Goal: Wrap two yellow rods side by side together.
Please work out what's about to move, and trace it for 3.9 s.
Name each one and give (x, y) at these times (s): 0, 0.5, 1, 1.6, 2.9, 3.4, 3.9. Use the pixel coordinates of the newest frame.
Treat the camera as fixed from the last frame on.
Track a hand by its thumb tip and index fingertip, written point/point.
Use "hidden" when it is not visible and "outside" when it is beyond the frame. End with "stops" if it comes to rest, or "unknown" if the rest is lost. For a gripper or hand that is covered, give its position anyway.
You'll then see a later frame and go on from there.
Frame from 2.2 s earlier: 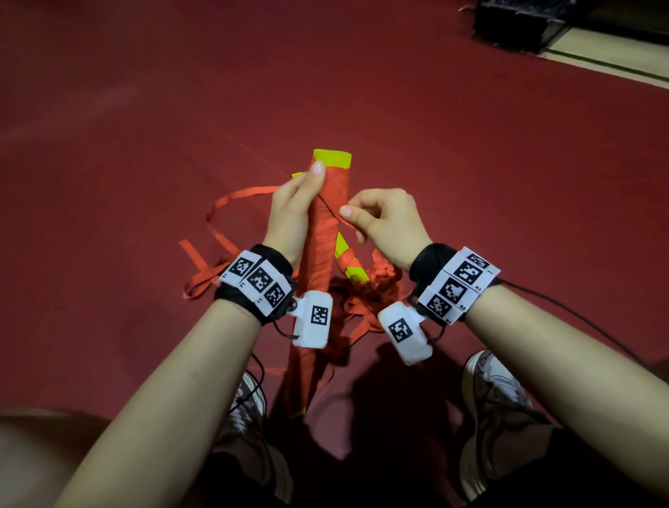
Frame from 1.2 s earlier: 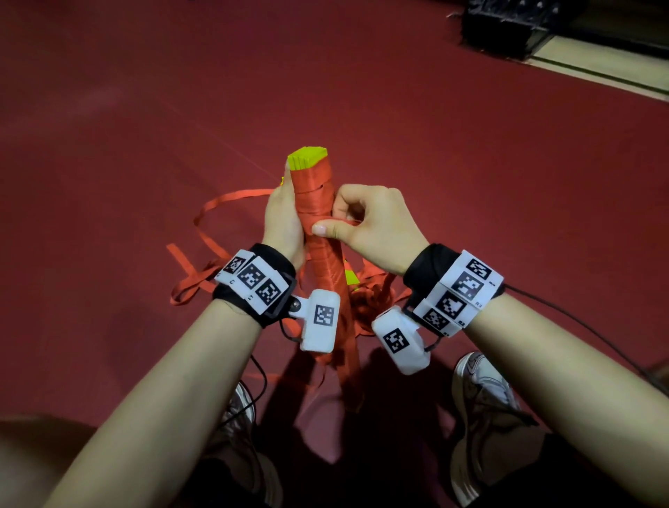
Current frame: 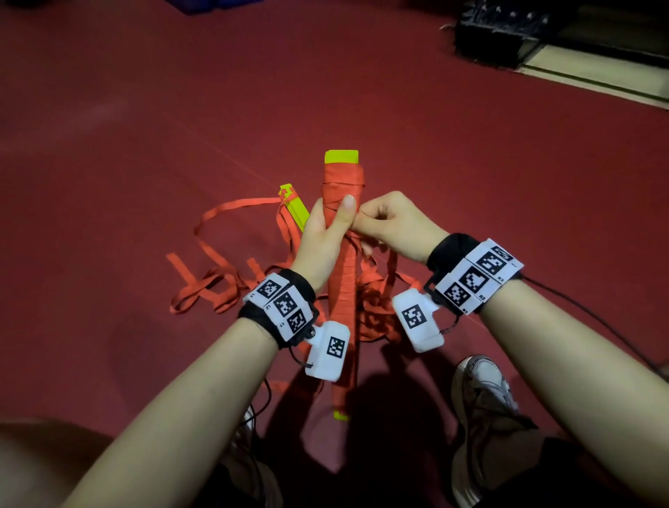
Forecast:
bundle of yellow rods wrapped in orange ribbon: (344, 267) (331, 257) (299, 248) (318, 277) (319, 264) (330, 261) (325, 270)
left hand: (347, 197)/(351, 210) (329, 165)/(337, 199) (272, 146)/(303, 184) (317, 176)/(323, 203) (301, 167)/(332, 219) unknown
right hand: (344, 217)/(368, 248) (349, 236)/(355, 235) (412, 152)/(426, 171) (333, 208)/(334, 205) (326, 246)/(347, 250) (319, 236)/(360, 244) (334, 228)/(362, 241)

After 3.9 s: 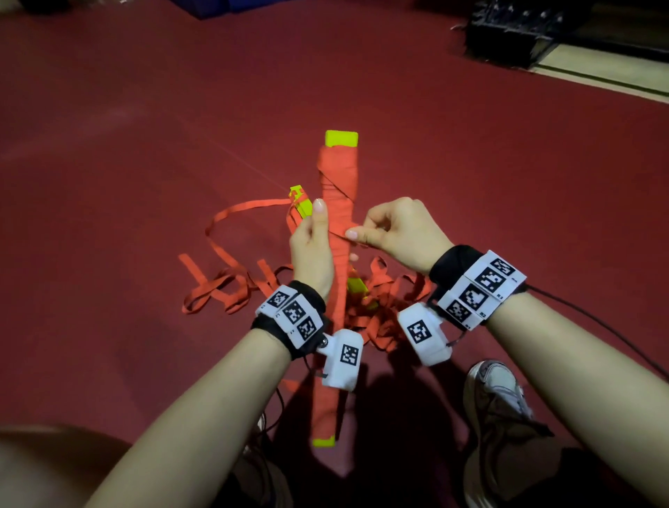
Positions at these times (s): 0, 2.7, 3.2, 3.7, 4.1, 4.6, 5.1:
bundle of yellow rods wrapped in orange ribbon: (338, 272) (347, 277) (339, 277) (340, 283) (318, 279) (360, 282) (331, 251)
right hand: (346, 230)/(374, 244) (342, 240)/(358, 243) (342, 249)/(341, 249) (373, 240)/(364, 233) (453, 218)/(452, 228) (378, 220)/(379, 231) (382, 317)/(372, 322)

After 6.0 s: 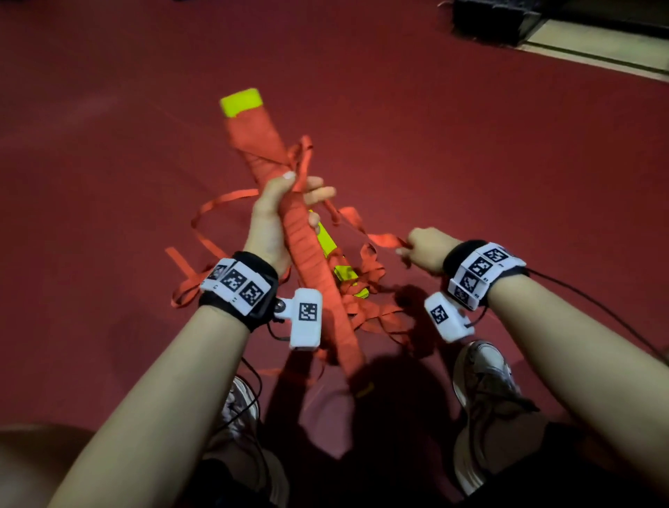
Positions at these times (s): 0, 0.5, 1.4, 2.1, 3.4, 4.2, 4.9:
bundle of yellow rods wrapped in orange ribbon: (302, 241) (305, 258) (291, 251) (334, 257) (320, 236) (310, 250) (298, 289)
long orange ribbon: (368, 272) (363, 269) (356, 246) (370, 241) (341, 205) (344, 236) (329, 272)
left hand: (301, 179)/(324, 188) (305, 196)/(308, 205) (294, 190)/(293, 197) (351, 217)/(358, 221) (319, 181)/(361, 185) (332, 224)/(345, 219) (314, 255)/(315, 255)
right hand: (394, 250)/(409, 262) (375, 235)/(390, 242) (410, 234)/(420, 232) (387, 191)/(379, 186) (388, 246)/(369, 235) (348, 316)/(349, 311) (353, 354)/(352, 310)

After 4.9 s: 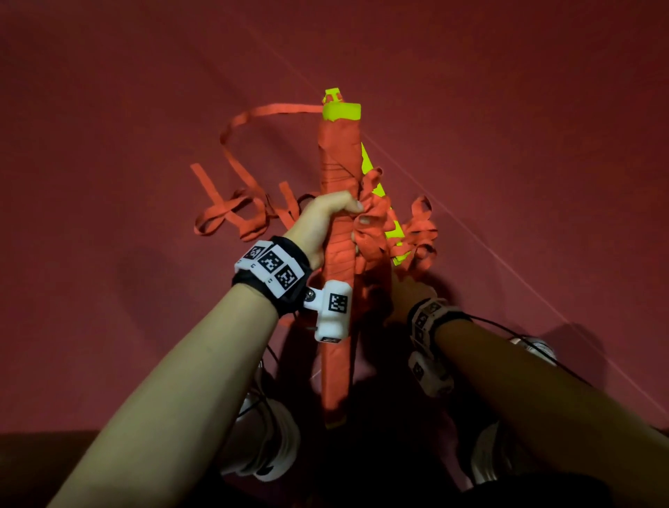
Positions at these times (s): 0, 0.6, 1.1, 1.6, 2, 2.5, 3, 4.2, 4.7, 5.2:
bundle of yellow rods wrapped in orange ribbon: (340, 253) (347, 260) (376, 253) (421, 245) (434, 242) (449, 235) (424, 240) (432, 222) (425, 215) (428, 223)
long orange ribbon: (376, 230) (389, 238) (464, 191) (528, 218) (479, 252) (544, 230) (497, 255) (502, 252) (502, 251) (510, 260)
left hand: (366, 215)/(367, 214) (374, 212)/(373, 212) (424, 192)/(409, 192) (465, 188)/(472, 194) (493, 178)/(478, 176) (508, 177)/(498, 186) (464, 140)/(448, 178) (474, 126)/(454, 177) (444, 94)/(443, 149) (410, 104)/(479, 190)
right hand: (384, 322)/(390, 273) (392, 280)/(392, 274) (632, 94)/(617, 92) (609, 124)/(618, 87) (450, 210)/(463, 174) (551, 189)/(542, 126) (552, 197)/(503, 163) (479, 185)/(465, 198) (485, 196)/(483, 203) (443, 203)/(469, 219)

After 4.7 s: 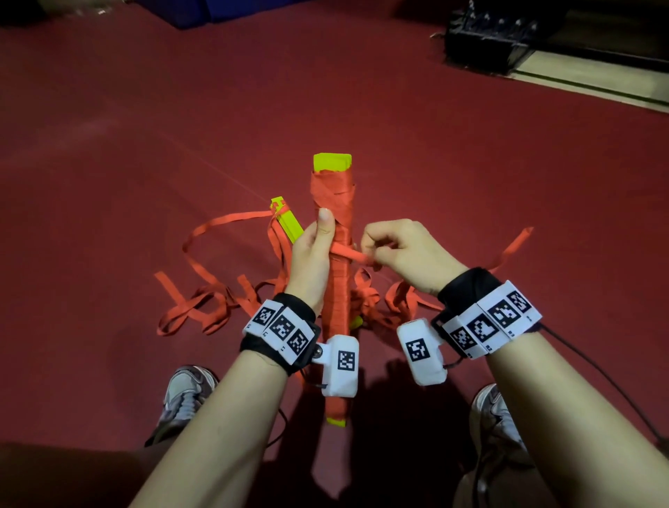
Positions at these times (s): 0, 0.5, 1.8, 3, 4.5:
long orange ribbon: (395, 293) (397, 297) (393, 301) (408, 285) (391, 301)
left hand: (325, 201)/(343, 232) (310, 208)/(361, 254) (306, 210)/(341, 248) (328, 214)/(330, 221) (307, 207)/(348, 224)
right hand: (376, 258)/(371, 262) (344, 267)/(364, 274) (382, 259)/(367, 272) (407, 225)/(407, 231) (377, 248)/(367, 237)

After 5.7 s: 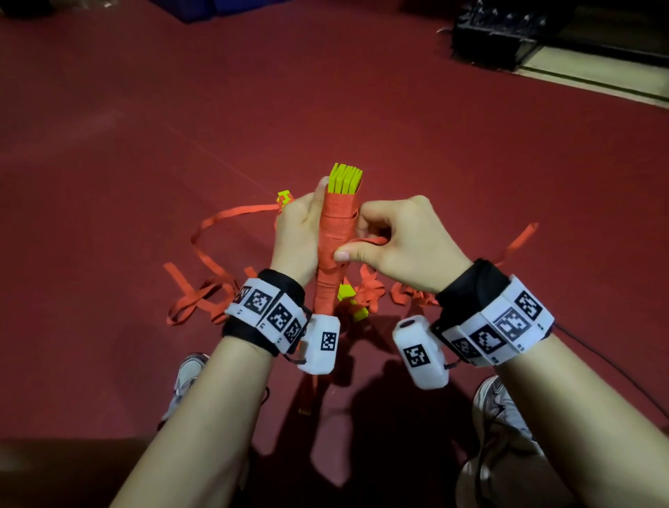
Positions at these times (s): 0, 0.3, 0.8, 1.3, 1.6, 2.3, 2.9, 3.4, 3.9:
bundle of yellow rods wrapped in orange ribbon: (330, 270) (338, 265) (342, 265) (350, 269) (352, 258) (344, 254) (346, 252) (333, 248) (336, 242)
long orange ribbon: (402, 293) (401, 295) (407, 290) (405, 291) (407, 297) (417, 287) (419, 281) (411, 290) (405, 293)
left hand: (327, 199)/(324, 225) (327, 173)/(360, 223) (333, 170)/(359, 220) (325, 179)/(329, 212) (389, 226)/(349, 193) (364, 224)/(332, 176) (355, 219)/(358, 201) (317, 192)/(332, 196) (356, 193)/(332, 188)
right hand: (334, 249)/(369, 243) (338, 228)/(371, 237) (383, 227)/(382, 229) (388, 225)/(400, 228) (382, 221)/(400, 235) (379, 218)/(373, 228) (384, 191)/(383, 198) (361, 199)/(365, 216) (375, 217)/(364, 212)

